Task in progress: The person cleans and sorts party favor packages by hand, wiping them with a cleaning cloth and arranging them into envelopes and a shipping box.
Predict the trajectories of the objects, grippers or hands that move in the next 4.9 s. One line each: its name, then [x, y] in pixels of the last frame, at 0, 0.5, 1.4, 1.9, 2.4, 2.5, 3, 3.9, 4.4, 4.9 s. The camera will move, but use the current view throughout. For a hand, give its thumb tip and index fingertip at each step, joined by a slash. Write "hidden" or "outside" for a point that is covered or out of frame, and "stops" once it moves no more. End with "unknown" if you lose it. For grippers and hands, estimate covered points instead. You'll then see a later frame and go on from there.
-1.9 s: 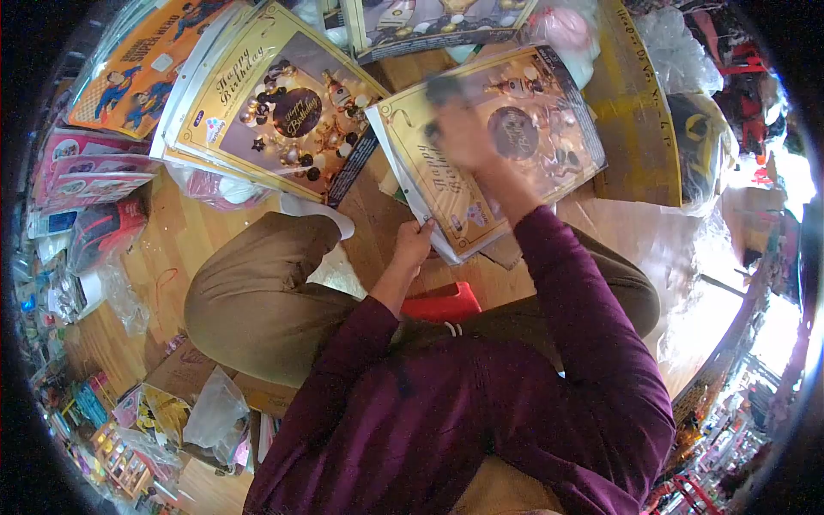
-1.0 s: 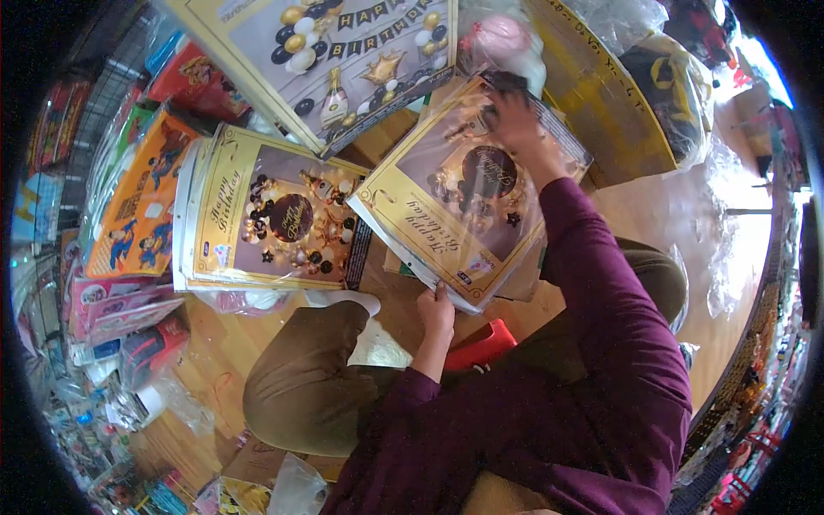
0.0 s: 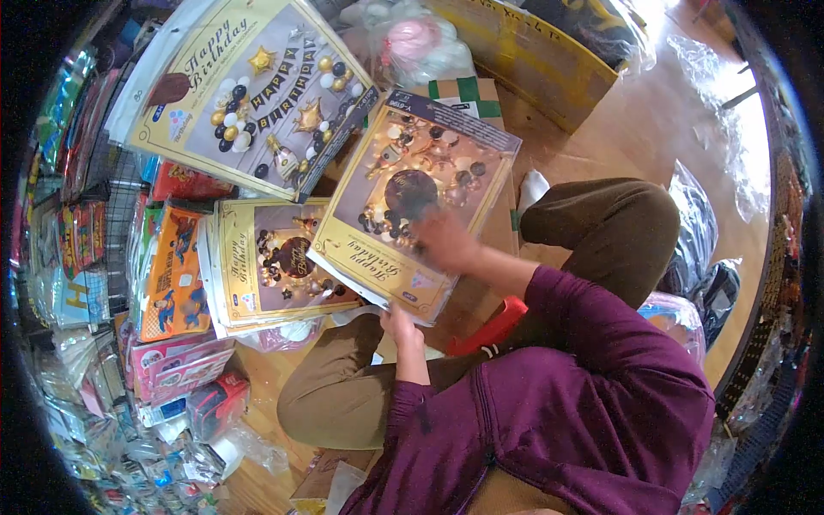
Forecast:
dark gray cleaning cloth: [415, 219] [473, 142] [391, 180] [513, 118] [531, 139] [535, 137] [590, 109] [434, 207] [475, 126] [404, 201]
gold Happy Birthday balloon package: [412, 203] [407, 204] [412, 202] [410, 206] [414, 202] [414, 203] [418, 75] [426, 179] [420, 185] [419, 192]
left hand: [394, 296]/[393, 290] [395, 298]/[387, 291] [397, 299]/[387, 292] [388, 301]/[378, 300] [361, 306]/[372, 272] [368, 296]/[381, 269] [261, 119]/[265, 102] [405, 270]/[408, 265] [423, 271]/[426, 275] [420, 272]/[424, 273]
right hand: [433, 247]/[424, 224] [452, 188]/[453, 165] [405, 223]/[397, 204] [510, 142]/[505, 127] [536, 133]/[534, 130] [540, 131]/[538, 128] [604, 113]/[602, 105] [453, 235]/[435, 218] [470, 166]/[467, 140] [427, 228]/[413, 208]

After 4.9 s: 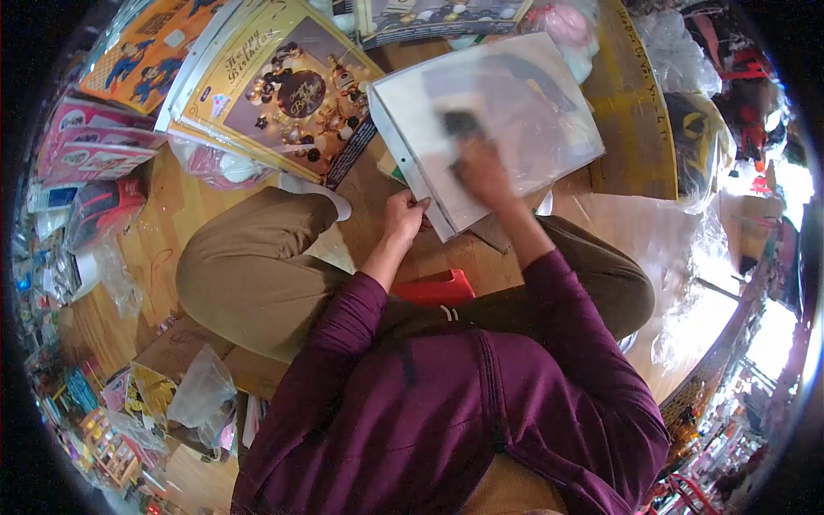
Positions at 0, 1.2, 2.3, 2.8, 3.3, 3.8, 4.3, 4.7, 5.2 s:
dark gray cleaning cloth: [462, 126] [441, 176] [418, 162] [418, 145] [415, 139] [468, 140] [427, 151] [580, 138] [553, 95]
gold Happy Birthday balloon package: [485, 131] [490, 136] [514, 161] [519, 159] [524, 159] [538, 165] [499, 164] [480, 170] [478, 166]
left hand: [426, 197]/[426, 200] [451, 220]/[454, 226] [477, 258]/[475, 259] [474, 254]/[470, 264] [475, 252]/[469, 259] [460, 218]/[467, 232] [394, 191]/[389, 202] [375, 198]/[377, 200] [385, 203]/[381, 195]
right hand: [461, 165]/[464, 138] [461, 219]/[445, 197] [428, 222]/[409, 192] [424, 205]/[410, 168] [417, 184]/[418, 148] [449, 186]/[454, 158] [425, 202]/[421, 175] [526, 134]/[543, 123] [529, 117]/[546, 105]

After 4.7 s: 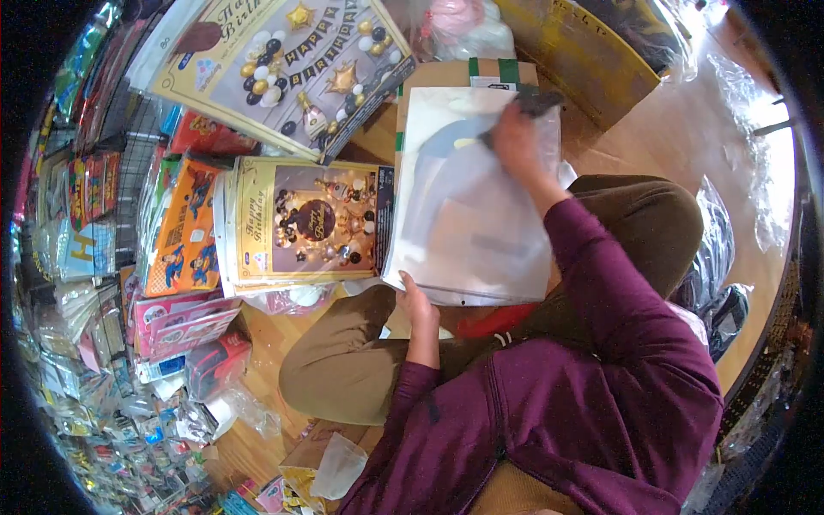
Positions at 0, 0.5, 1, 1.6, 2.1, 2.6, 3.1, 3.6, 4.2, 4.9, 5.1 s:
dark gray cleaning cloth: [536, 102] [486, 86] [438, 218] [549, 136] [444, 222] [546, 126] [471, 163] [497, 76] outside [528, 7] [523, 7]
gold Happy Birthday balloon package: [474, 196] [471, 196] [471, 188] [460, 184] [456, 172] [442, 173] [439, 132] [436, 34] [323, 65] [298, 40] [293, 39]
left hand: [402, 272]/[410, 270] [414, 271]/[409, 265] [405, 263]/[403, 260] [406, 250]/[406, 246] [431, 255]/[428, 249] [402, 250]/[400, 246] [351, 161]/[358, 151] unknown
right hand: [491, 136]/[498, 115] [484, 121]/[488, 98] [460, 259]/[450, 236] [521, 165]/[529, 141] [473, 260]/[453, 242] [546, 146]/[538, 132] [488, 228]/[474, 177] outside outside outside outside

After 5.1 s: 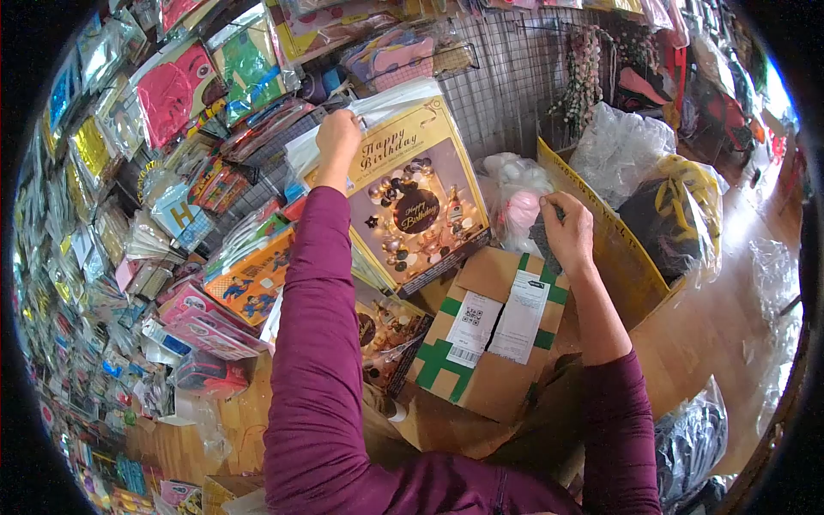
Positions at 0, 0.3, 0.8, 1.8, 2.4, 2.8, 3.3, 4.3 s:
dark gray cleaning cloth: [543, 237] [544, 243] [540, 248] [558, 262] [572, 276] [614, 279] [533, 353] [428, 364]
gold Happy Birthday balloon package: [379, 331] [379, 331] [379, 331] [326, 335] [279, 345] [240, 400] [473, 338] [481, 331]
left hand: [358, 117]/[353, 121] [354, 110]/[349, 115] [352, 103]/[346, 103] [302, 318]/[298, 315] [254, 332]/[256, 329] [211, 340]/[212, 328] [429, 376]/[427, 373] [423, 378]/[432, 373]
right hand: [546, 201]/[548, 201] [546, 210]/[547, 210] [540, 217]/[543, 216] [547, 225]/[551, 226] [568, 237]/[573, 239] [631, 242]/[623, 246] [556, 331]/[548, 324] [433, 398]/[426, 378]

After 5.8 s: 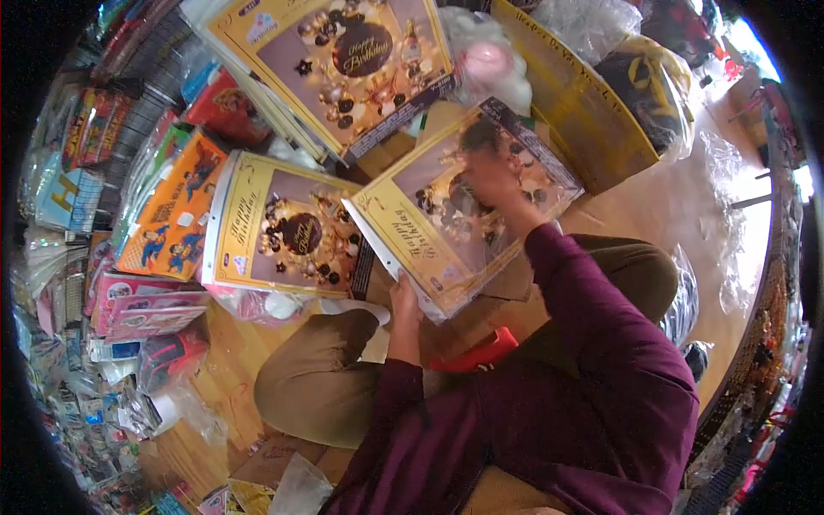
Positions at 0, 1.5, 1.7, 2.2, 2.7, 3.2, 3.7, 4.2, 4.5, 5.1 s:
dark gray cleaning cloth: [480, 136] [560, 152] [558, 174] [519, 162] [563, 171] [619, 178] [603, 172] [436, 257] [511, 194] [415, 179]
gold Happy Birthday balloon package: [461, 206] [454, 202] [457, 203] [465, 200] [479, 189] [575, 143] [473, 188] [473, 202] [469, 208] [465, 209]
left hand: [401, 268]/[414, 270] [399, 271]/[411, 268] [397, 270]/[409, 266] [409, 274]/[417, 275] [427, 289]/[450, 259] [482, 148]/[499, 125] [361, 203]/[365, 202] [423, 278]/[421, 277] [420, 276]/[418, 270] [409, 279]/[404, 273]
right hand: [470, 179]/[470, 162] [530, 182]/[535, 161] [517, 196]/[521, 180] [516, 200]/[512, 183] [573, 175]/[572, 171] [634, 188]/[635, 181] [619, 173]/[620, 164] [456, 295]/[439, 272] [498, 236]/[504, 210] [423, 225]/[416, 196]

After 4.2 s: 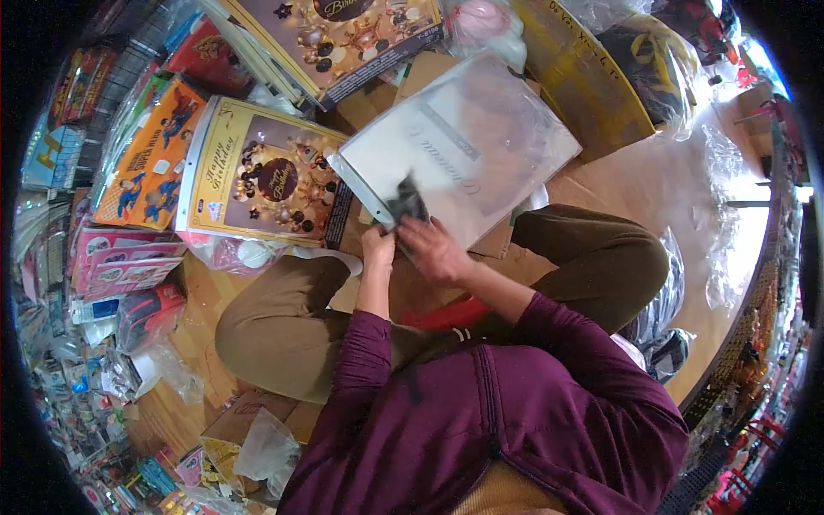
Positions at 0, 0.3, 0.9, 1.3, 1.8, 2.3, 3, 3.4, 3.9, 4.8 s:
dark gray cleaning cloth: [408, 203] [493, 148] [393, 125] [470, 66] [480, 60] [539, 95] [496, 156] [492, 175] [566, 170] [544, 160]
left hand: [395, 227]/[394, 227] [392, 225]/[390, 219] [380, 227]/[376, 221] [381, 199]/[358, 182] [439, 151]/[423, 124] stops
right hand: [427, 246]/[410, 220] [478, 189]/[485, 163] [398, 171]/[393, 142] [445, 103]/[460, 81] [452, 85]/[468, 63] [505, 105]/[534, 97] [469, 200]/[489, 174] [457, 223]/[473, 194] [559, 178]/[559, 173] [535, 165]/[539, 163]

